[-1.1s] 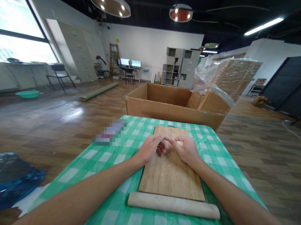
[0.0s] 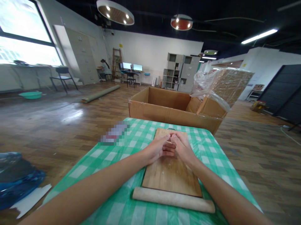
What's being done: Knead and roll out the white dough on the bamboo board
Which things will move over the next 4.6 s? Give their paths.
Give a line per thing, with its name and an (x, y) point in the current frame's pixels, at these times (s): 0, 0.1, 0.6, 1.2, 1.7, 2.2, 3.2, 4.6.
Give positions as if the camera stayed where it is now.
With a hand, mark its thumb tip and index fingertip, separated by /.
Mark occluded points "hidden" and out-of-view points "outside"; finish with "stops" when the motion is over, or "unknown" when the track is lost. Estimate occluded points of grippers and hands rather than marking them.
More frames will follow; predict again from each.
white dough: (179, 144) (178, 144) (176, 145) (183, 139) (160, 143) (160, 143) hidden (162, 148)
left hand: (172, 136)/(174, 142) (171, 135)/(173, 139) (175, 145)/(176, 141) (165, 139)/(169, 140) (163, 132)/(165, 137) (166, 132)/(164, 139) (161, 132)/(176, 140) (167, 133)/(170, 140)
right hand: (174, 135)/(169, 137) (170, 137)/(166, 133) (165, 142)/(163, 139) (177, 132)/(180, 145) (172, 143)/(167, 135) (174, 140)/(171, 135) (162, 151)/(160, 141) (170, 139)/(165, 132)

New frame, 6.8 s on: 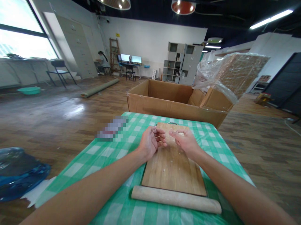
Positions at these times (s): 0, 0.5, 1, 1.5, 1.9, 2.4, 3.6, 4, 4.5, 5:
white dough: (181, 134) (167, 144) hidden hidden hidden (171, 149) (176, 151) stops
wooden rolling pin: (175, 199) (175, 199) (175, 199) (175, 199) (175, 199) (175, 199) (180, 193) (178, 141) (175, 147) (174, 150)
left hand: (156, 129)/(163, 133) (156, 126)/(160, 131) (167, 128)/(172, 137) (176, 140)/(173, 152) (156, 124)/(161, 130) (159, 128)/(163, 135) (163, 214)/(164, 189) (169, 144)/(163, 142) (168, 143)/(162, 147) (169, 148)/(163, 149)
right hand: (169, 132)/(178, 142) (164, 147)/(166, 143) (170, 134)/(170, 134) (165, 141)/(162, 144) (168, 136)/(171, 144) (172, 155)/(166, 147) (207, 210)/(202, 203) (193, 148)/(193, 149) (186, 145)/(189, 153) (185, 148)/(189, 155)

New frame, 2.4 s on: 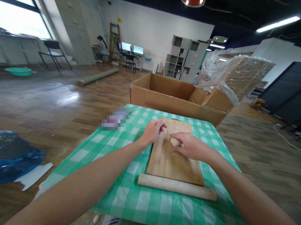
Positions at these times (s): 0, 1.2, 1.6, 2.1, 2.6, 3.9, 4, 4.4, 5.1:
wooden rolling pin: (177, 187) (181, 181) (180, 136) (177, 141) (176, 144) (175, 148) (175, 147) (174, 137) (174, 143)
left hand: (164, 122)/(167, 129) (169, 197)/(169, 177) (173, 137)/(166, 136) (171, 137)/(165, 140) (172, 142)/(166, 142) (173, 150)/(171, 138) (173, 152)/(171, 139) (172, 131)/(169, 129) (172, 144)/(169, 134)
right hand: (174, 148)/(169, 140) (205, 196)/(201, 191) (195, 143)/(195, 144) (188, 140)/(190, 147) (187, 142)/(189, 149) (184, 152)/(184, 139) (184, 151)/(184, 138) (181, 134)/(178, 131) (180, 150)/(182, 137)

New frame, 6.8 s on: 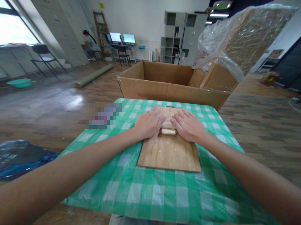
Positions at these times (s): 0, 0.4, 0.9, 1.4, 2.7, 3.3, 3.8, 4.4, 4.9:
wooden rolling pin: (168, 125) (168, 134) (167, 145) (168, 136) (167, 133) (167, 138) (168, 127) (167, 122) (167, 122)
left hand: (164, 119)/(162, 119) (164, 136)/(162, 124) (163, 160)/(162, 136) (165, 137)/(162, 125) (164, 136)/(163, 123) (165, 147)/(161, 127) (163, 122)/(163, 119) (163, 115)/(164, 113) (163, 115)/(164, 112)
right hand: (172, 123)/(173, 119) (170, 142)/(174, 125) (171, 170)/(173, 138) (172, 143)/(172, 125) (170, 141)/(173, 127) (169, 151)/(171, 128) (172, 125)/(168, 117) (171, 117)/(169, 116) (171, 116)/(168, 113)

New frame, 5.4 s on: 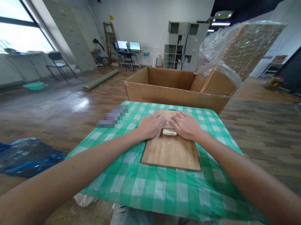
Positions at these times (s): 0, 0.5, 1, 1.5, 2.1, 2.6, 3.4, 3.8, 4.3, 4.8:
wooden rolling pin: (168, 126) (169, 132) (170, 133) (172, 124) (172, 127) (169, 135) (168, 142) (169, 129) (171, 127) (171, 139)
left hand: (166, 122)/(164, 122) (168, 138)/(163, 125) (170, 136)/(165, 124) (170, 120)/(164, 119) (173, 126)/(166, 119) (167, 145)/(166, 129) (164, 164)/(165, 140) (167, 132)/(164, 122) (170, 127)/(166, 123) (168, 157)/(166, 132)
right hand: (170, 123)/(172, 121) (168, 141)/(172, 125) (175, 140)/(173, 126) (175, 119)/(172, 116) (177, 127)/(176, 125) (175, 148)/(174, 131) (179, 165)/(173, 140) (176, 129)/(173, 120) (176, 125)/(172, 120) (177, 156)/(177, 133)

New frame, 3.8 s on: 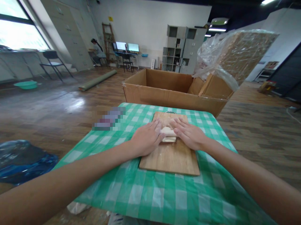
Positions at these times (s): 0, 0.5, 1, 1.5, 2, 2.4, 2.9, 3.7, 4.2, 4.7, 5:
white dough: (168, 135) (169, 136) (168, 137) (167, 136) (168, 136) (167, 136) (168, 135) (166, 138) (167, 137) (166, 128) (167, 135)
wooden rolling pin: (168, 133) (170, 131) (170, 144) (167, 146) (168, 131) (168, 127) (168, 133) (163, 150) (217, 137) (206, 138) (206, 138)
left hand: (165, 135)/(163, 125) (168, 130)/(165, 126) (167, 161)/(165, 135) (163, 169)/(163, 141) (165, 129)/(164, 123) (165, 121)/(164, 118) (168, 136)/(165, 125) (158, 129)/(159, 123) (170, 145)/(170, 135) (165, 130)/(171, 127) (166, 135)/(172, 133)
right hand: (175, 133)/(171, 123) (174, 128)/(171, 123) (175, 161)/(176, 137) (175, 169)/(173, 140) (173, 128)/(170, 123) (173, 122)/(170, 120) (174, 134)/(172, 125) (177, 153)/(174, 151) (221, 143)/(224, 149) (201, 131)/(203, 131) (171, 120)/(165, 134)

